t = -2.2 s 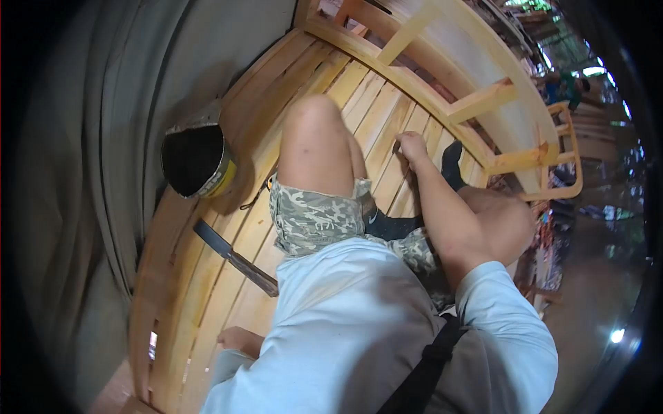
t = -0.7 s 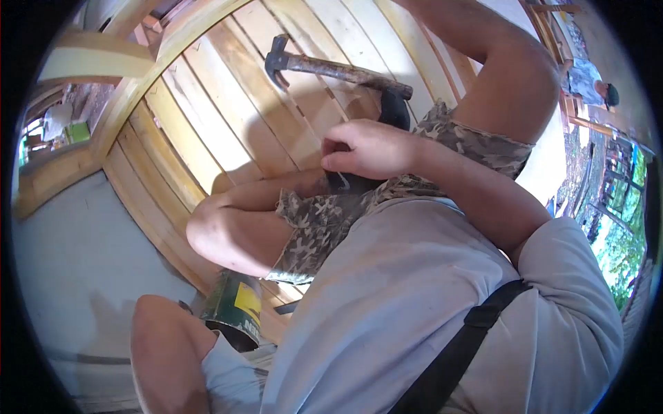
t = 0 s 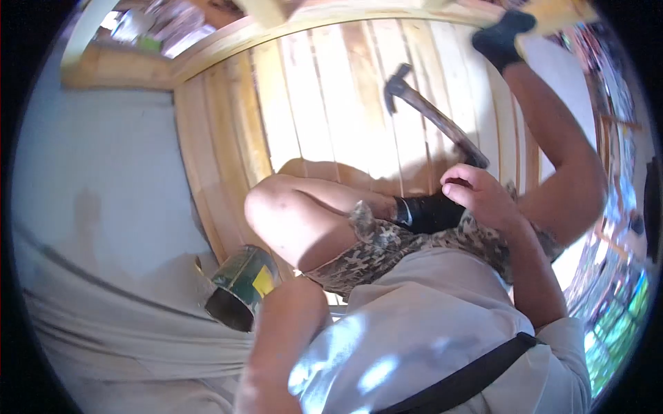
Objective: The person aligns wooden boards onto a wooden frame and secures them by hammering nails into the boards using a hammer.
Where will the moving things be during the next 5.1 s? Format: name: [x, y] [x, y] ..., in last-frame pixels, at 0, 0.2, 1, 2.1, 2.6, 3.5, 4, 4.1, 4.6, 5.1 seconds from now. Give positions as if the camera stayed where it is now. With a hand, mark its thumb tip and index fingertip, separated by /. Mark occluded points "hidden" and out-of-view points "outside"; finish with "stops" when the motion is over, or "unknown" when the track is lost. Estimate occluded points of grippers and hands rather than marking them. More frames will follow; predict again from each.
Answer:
claw hammer with wooden handle: [432, 114] [432, 114] hidden [420, 96] [422, 97] [302, 105] [287, 106] [292, 107] [314, 101] [322, 104]
yellow-brown wooden board: [228, 150] [228, 150] [233, 160] [223, 177] [213, 183] [182, 195] [182, 195] [182, 195] [182, 195] [201, 180]
left hand: outside outside [247, 183]/[231, 189] [243, 180]/[247, 189] [247, 180]/[249, 189] [259, 131]/[250, 139] [258, 132]/[250, 136] unknown
right hand: [443, 189]/[443, 187] [404, 151]/[404, 153] [372, 82]/[377, 68] [407, 104]/[420, 93] [405, 104]/[419, 93] [271, 85]/[270, 90] [259, 81]/[258, 86] [261, 82]/[260, 87] [281, 76]/[282, 85] [287, 88]/[291, 92]

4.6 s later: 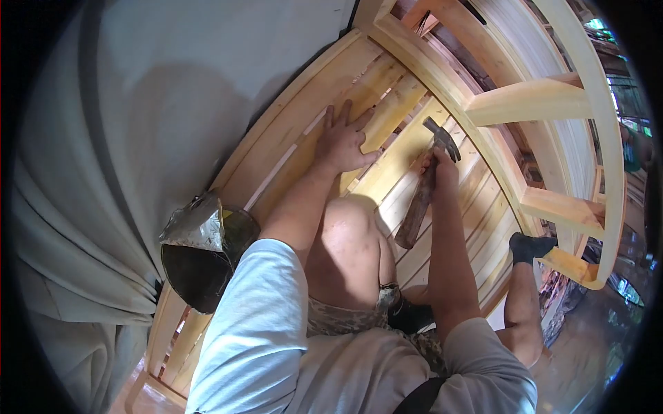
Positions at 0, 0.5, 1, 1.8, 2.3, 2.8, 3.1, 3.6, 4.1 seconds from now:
claw hammer with wooden handle: [425, 184] [429, 193] [424, 198] [423, 214] [424, 225] [399, 158] [385, 146] [382, 143] [401, 170]
yellow-brown wooden board: [309, 155] [320, 142] [316, 144] [320, 146] [314, 138] stops
left hand: [376, 155]/[359, 144] [358, 124]/[339, 115] [358, 124]/[341, 119] [377, 152]/[359, 143] [376, 157]/[366, 123] [376, 157]/[363, 132] [374, 158]/[366, 127] [371, 153]/[367, 130] [375, 157]/[366, 125]
right hand: [435, 148]/[429, 154] [431, 161]/[429, 166] [422, 174]/[426, 173] [421, 194]/[423, 188] [423, 206]/[425, 203] [392, 129]/[398, 102] [386, 113]/[395, 94] [381, 109]/[391, 88] [390, 153]/[393, 132]

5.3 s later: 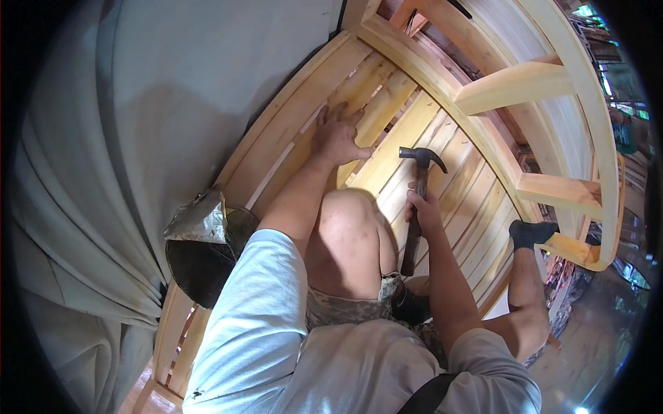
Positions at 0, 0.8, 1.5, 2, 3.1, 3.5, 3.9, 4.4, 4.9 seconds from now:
claw hammer with wooden handle: [416, 207] [425, 222] [422, 174] [419, 169] [420, 174] [425, 175] [425, 176] [440, 235] [494, 260]
yellow wooden board: [368, 124] [367, 129] [352, 138] stops
left hand: [368, 152]/[360, 115] [382, 139]/[366, 119] [415, 147]/[394, 138] [405, 149]/[395, 138] [413, 145]/[395, 135] [415, 144]/[397, 138] [414, 144]/[397, 137] [421, 151]/[396, 134] [420, 149]/[396, 131]
right hand: [410, 193]/[409, 187] [422, 203]/[418, 201] [438, 141]/[437, 145] [428, 139]/[426, 141] [436, 145]/[435, 147] [437, 146]/[436, 149] [434, 149]/[433, 153] [440, 217]/[436, 221] [556, 383]/[543, 394]

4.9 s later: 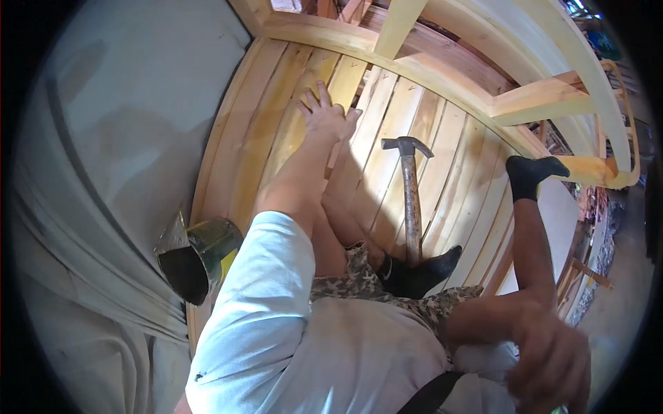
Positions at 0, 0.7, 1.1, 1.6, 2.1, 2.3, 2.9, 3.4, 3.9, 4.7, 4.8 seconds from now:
claw hammer with wooden handle: [411, 197] [415, 194] [401, 151] [396, 151] [395, 152] [394, 153] [426, 183] [413, 173] stops
left hand: [357, 112]/[333, 105] [373, 132]/[345, 113] [376, 141]/[347, 112] [374, 139]/[347, 117] [372, 141]/[346, 119] [372, 142]/[346, 121] [398, 144]/[375, 133] [401, 152]/[378, 135] [401, 152]/[380, 132] [400, 152]/[378, 124] [400, 153]/[378, 125]
right hand: [560, 376]/[535, 395] [403, 193]/[404, 195] [404, 129]/[399, 135] [397, 128]/[392, 135] [396, 131]/[391, 137] [394, 132]/[389, 138] [426, 165]/[422, 168] [415, 155]/[411, 158] [414, 154]/[410, 160] [411, 159]/[410, 165] [411, 158]/[409, 166]

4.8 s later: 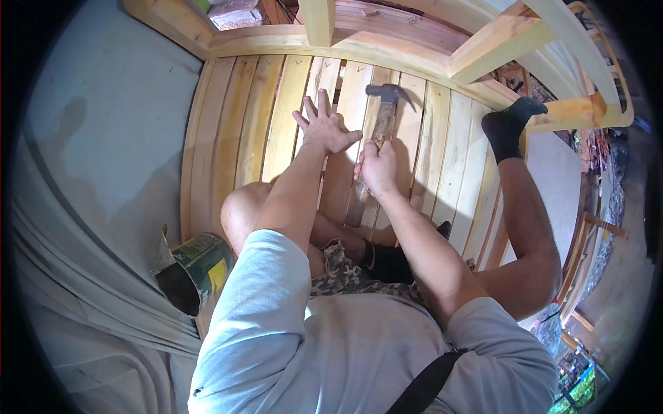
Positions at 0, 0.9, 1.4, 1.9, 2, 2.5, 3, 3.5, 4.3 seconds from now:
claw hammer with wooden handle: [373, 153] [395, 172] [394, 171] [403, 173] [402, 172] [403, 172] [396, 172] [404, 175] [409, 165]
whitish wooden board: [315, 124] [344, 128] [342, 128] [315, 121] [315, 121] [315, 121] [339, 125] [315, 121] [313, 118]
left hand: [359, 136]/[333, 114] [369, 138]/[350, 121] [364, 134]/[338, 109] [359, 132]/[338, 118] [360, 130]/[340, 120] [361, 126]/[338, 123] [359, 126]/[330, 123] [338, 116]/[316, 116] [332, 114]/[314, 119]
right hand: [367, 140]/[367, 148] [386, 162]/[386, 169] [386, 163]/[382, 168] [392, 164]/[391, 169] [391, 164]/[391, 168] [391, 163]/[390, 168] [388, 163]/[386, 170] [398, 165]/[393, 168] [346, 160]/[361, 131]

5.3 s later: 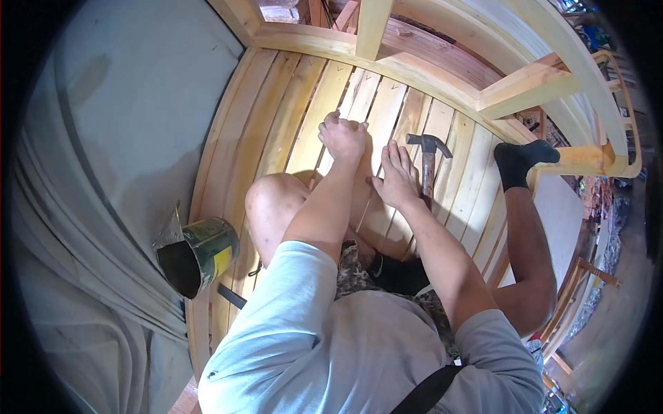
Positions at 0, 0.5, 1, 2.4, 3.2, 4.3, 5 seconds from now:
claw hammer with wooden handle: [428, 186] [428, 186] [428, 186] [428, 186] [428, 186] [428, 186] [411, 181]
yellow-brown wooden board: [254, 132] [254, 132] [254, 132] [254, 132] [258, 140] [264, 134] [265, 144]
left hand: [365, 126]/[345, 124] [341, 116]/[322, 114] [334, 116]/[319, 114] [305, 104]/[302, 113] [274, 119]/[254, 115] [272, 117]/[261, 126] [271, 119]/[262, 126]
right hand: [371, 179]/[388, 147] [352, 159]/[360, 127] [347, 158]/[357, 130] unknown

